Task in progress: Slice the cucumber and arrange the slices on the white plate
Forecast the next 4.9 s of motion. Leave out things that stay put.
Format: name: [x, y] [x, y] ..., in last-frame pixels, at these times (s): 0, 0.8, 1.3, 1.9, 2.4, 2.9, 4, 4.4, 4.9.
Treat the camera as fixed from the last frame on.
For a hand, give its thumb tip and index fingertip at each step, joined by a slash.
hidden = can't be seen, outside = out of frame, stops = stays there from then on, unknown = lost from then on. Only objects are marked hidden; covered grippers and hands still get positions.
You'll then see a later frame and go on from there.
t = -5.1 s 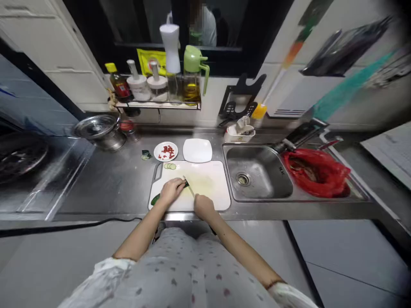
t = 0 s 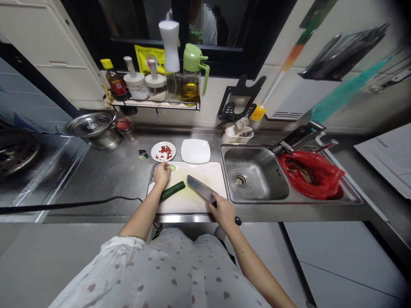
kitchen knife with black handle: [207, 192] [207, 191] [206, 191] [204, 185] [193, 187] [189, 187] [193, 196] stops
left hand: [169, 168]/[169, 166] [170, 170]/[172, 168] [173, 173]/[173, 172] [173, 185]/[174, 184] [181, 186]/[182, 183] stops
right hand: [210, 202]/[212, 194] [209, 201]/[211, 194] [208, 199]/[209, 196] [208, 194]/[206, 193] [198, 195]/[198, 194] [194, 196]/[194, 197] [201, 205]/[199, 205] [198, 203]/[195, 202] [199, 206]/[197, 206]

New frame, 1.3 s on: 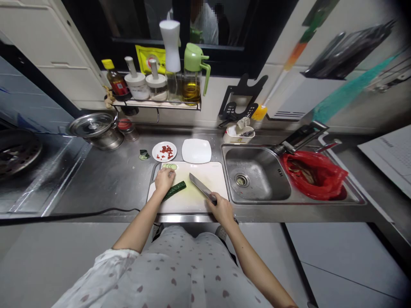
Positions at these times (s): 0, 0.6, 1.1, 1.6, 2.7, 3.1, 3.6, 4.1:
kitchen knife with black handle: [207, 191] [205, 185] [194, 187] [190, 187] [194, 196] [192, 194] [193, 196] [189, 191]
left hand: [173, 173]/[174, 172] [174, 185]/[175, 184] [182, 186]/[183, 183] stops
right hand: [209, 199]/[210, 196] [209, 194]/[207, 193] [198, 195]/[199, 194] [195, 196]/[195, 197] [202, 206]/[199, 205] [198, 203]/[196, 202] [200, 206]/[197, 206] [197, 202]/[194, 201]

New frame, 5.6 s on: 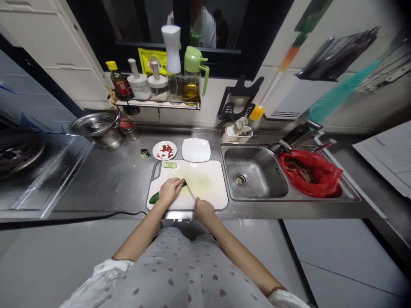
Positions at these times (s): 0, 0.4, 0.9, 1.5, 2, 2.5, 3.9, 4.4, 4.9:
kitchen knife with black handle: [193, 195] [188, 185] [188, 186] [189, 189] [188, 186] [187, 186] [196, 198] [203, 194] [205, 191]
left hand: [182, 183]/[184, 182] [182, 184]/[184, 182] [182, 183]/[184, 182] [182, 183]/[184, 182] [182, 184]/[184, 182] [182, 183]/[184, 182] [182, 183]/[184, 182] [181, 178]/[182, 175] [191, 180]/[191, 178]
right hand: [199, 205]/[197, 204] [194, 196]/[191, 195] [194, 197]/[191, 195] [196, 200]/[194, 199] [194, 197]/[192, 195] [194, 196]/[192, 195] [204, 208]/[202, 209] [209, 201]/[208, 196] [210, 200]/[210, 189]

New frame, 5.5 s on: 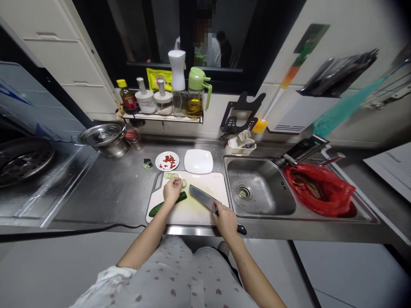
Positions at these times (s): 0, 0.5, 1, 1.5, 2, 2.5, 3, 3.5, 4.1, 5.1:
kitchen knife with black handle: [208, 201] [208, 202] [208, 203] [208, 203] [206, 203] [199, 201] [194, 201] [192, 202] [194, 207] [192, 205]
thin cucumber slice: [184, 183] [178, 177] stops
left hand: [181, 183]/[181, 181] [174, 176]/[174, 173] [177, 178]/[177, 177] [176, 179]/[174, 176] [172, 190]/[172, 188] [181, 199]/[181, 195] [182, 197]/[184, 194] stops
right hand: [216, 212]/[216, 203] [214, 212]/[215, 204] [214, 213]/[214, 204] [214, 213]/[214, 205] [211, 212]/[212, 206] [204, 209]/[204, 210] [198, 209]/[198, 210] [198, 211]/[197, 211] [201, 216]/[199, 217] [199, 215]/[196, 214]

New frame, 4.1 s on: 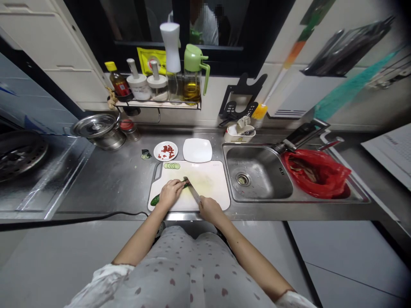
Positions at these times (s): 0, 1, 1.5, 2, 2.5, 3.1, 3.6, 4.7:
kitchen knife with black handle: [195, 194] [193, 193] [193, 193] [193, 193] [191, 192] [190, 190] [193, 195] [189, 187]
right hand: [202, 203]/[200, 203] [200, 202]/[197, 201] [200, 203]/[197, 202] [199, 203]/[197, 202] [198, 202]/[196, 201] [197, 200]/[194, 199] [201, 206]/[198, 204] [195, 197]/[193, 195]

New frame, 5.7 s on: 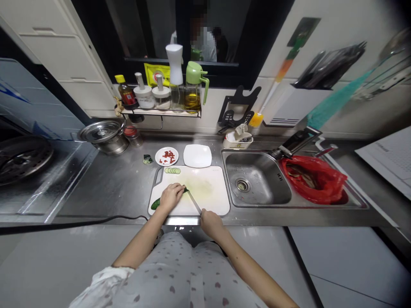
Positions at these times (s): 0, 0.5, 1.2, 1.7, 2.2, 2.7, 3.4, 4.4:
kitchen knife with black handle: [196, 204] [201, 204] [203, 198] [206, 199] [208, 197] [209, 197] [209, 198] [203, 199]
thin cucumber slice: hidden hidden [194, 186] [194, 188] [187, 178] [180, 172] stops
left hand: [183, 190]/[186, 188] [183, 189]/[185, 187] [182, 183]/[183, 181] [193, 187]/[193, 185] [184, 178]/[184, 177] [176, 172]/[177, 169] [178, 173]/[178, 171] [177, 187]/[177, 187]
right hand: [205, 217]/[203, 216] [209, 214]/[207, 216] [210, 208]/[211, 200] [211, 209]/[211, 198] [216, 208]/[216, 199] [215, 207]/[216, 199] [215, 208]/[216, 201] [209, 205]/[209, 202]

